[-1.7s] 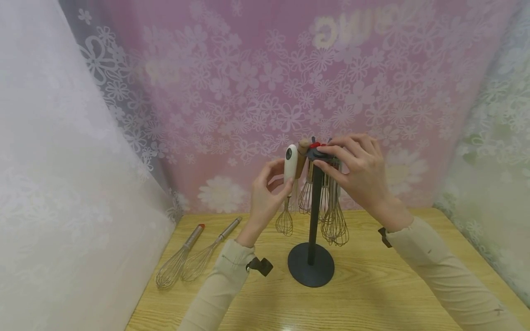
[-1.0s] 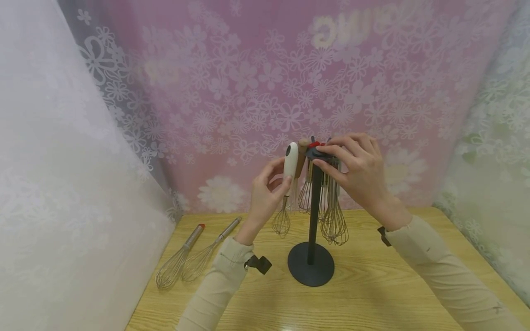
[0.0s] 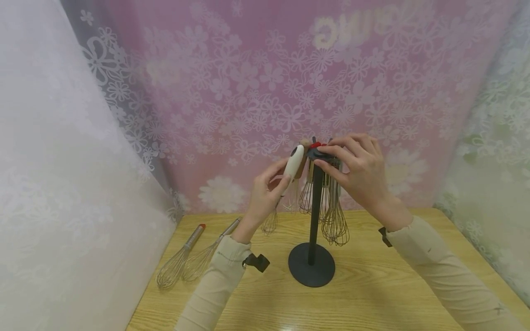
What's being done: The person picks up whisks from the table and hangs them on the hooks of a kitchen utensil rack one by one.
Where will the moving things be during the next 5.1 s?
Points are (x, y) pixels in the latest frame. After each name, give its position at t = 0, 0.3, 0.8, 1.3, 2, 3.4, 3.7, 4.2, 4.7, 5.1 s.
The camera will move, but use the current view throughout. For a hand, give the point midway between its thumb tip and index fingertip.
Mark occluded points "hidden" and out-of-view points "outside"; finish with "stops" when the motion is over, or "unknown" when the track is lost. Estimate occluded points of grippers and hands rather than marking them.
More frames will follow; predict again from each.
left hand: (297, 168) (301, 171) (301, 172) (301, 171) (297, 170) (251, 191) (246, 200) (244, 210) (243, 217) (239, 224)

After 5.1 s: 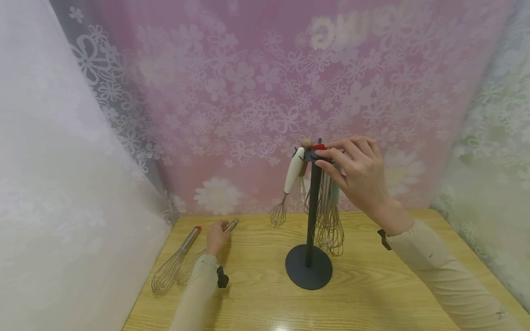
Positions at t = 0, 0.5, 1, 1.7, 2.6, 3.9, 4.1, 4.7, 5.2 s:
steel whisk with hanging loop: (206, 250) (207, 250) (212, 249) (217, 253) (224, 255) (240, 243) (241, 243) (246, 237) (251, 241)
left hand: (235, 226) (234, 229) (236, 232) (244, 233) (253, 238) (260, 222) (260, 219) (261, 210) (262, 206)

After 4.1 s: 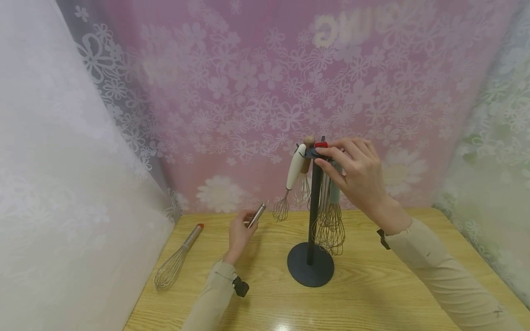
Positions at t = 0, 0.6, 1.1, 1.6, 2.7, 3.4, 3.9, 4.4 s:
steel whisk with hanging loop: (242, 236) (246, 229) (250, 226) (255, 222) (267, 213) (275, 207) (279, 205) (281, 201)
left hand: (262, 217) (263, 208) (264, 204) (267, 201) (277, 189) (284, 184) (291, 181) (292, 177)

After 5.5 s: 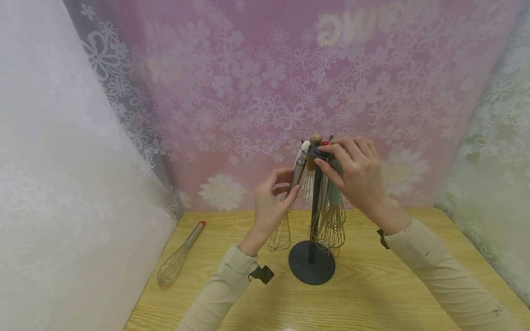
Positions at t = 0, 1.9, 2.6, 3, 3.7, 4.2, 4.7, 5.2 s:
steel whisk with hanging loop: (290, 199) (303, 201) stops
left hand: (302, 179) (310, 178) (295, 180) (284, 183) (263, 194) (251, 200) (240, 206) (225, 212)

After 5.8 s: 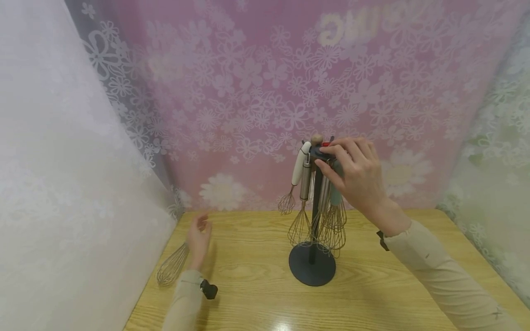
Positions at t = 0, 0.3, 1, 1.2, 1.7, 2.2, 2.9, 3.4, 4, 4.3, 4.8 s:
steel whisk with red tip: (183, 250) (183, 250) (183, 250) (183, 250) (184, 250) (186, 251) (193, 253) (198, 253) (203, 253) (206, 253) (211, 253)
left hand: (214, 218) (208, 218) (205, 225) (202, 228) (203, 232) (206, 235) (215, 236) (221, 237) (226, 238) (229, 238) (235, 240)

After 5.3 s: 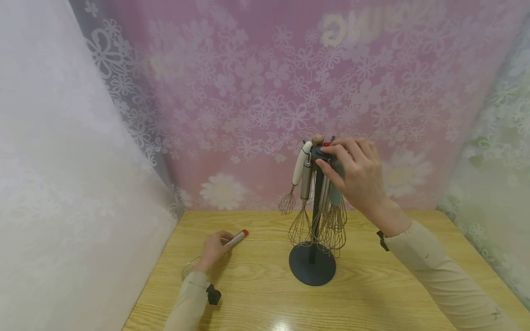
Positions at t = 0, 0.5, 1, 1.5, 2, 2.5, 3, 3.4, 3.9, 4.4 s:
steel whisk with red tip: (215, 254) (220, 254) (224, 256) (224, 257) (224, 258) (229, 255) (235, 249) (241, 244) (246, 241) (251, 238)
left hand: (239, 241) (243, 242) (247, 243) (251, 242) (252, 242) (258, 239) (262, 232) (267, 227) (270, 223) (271, 219)

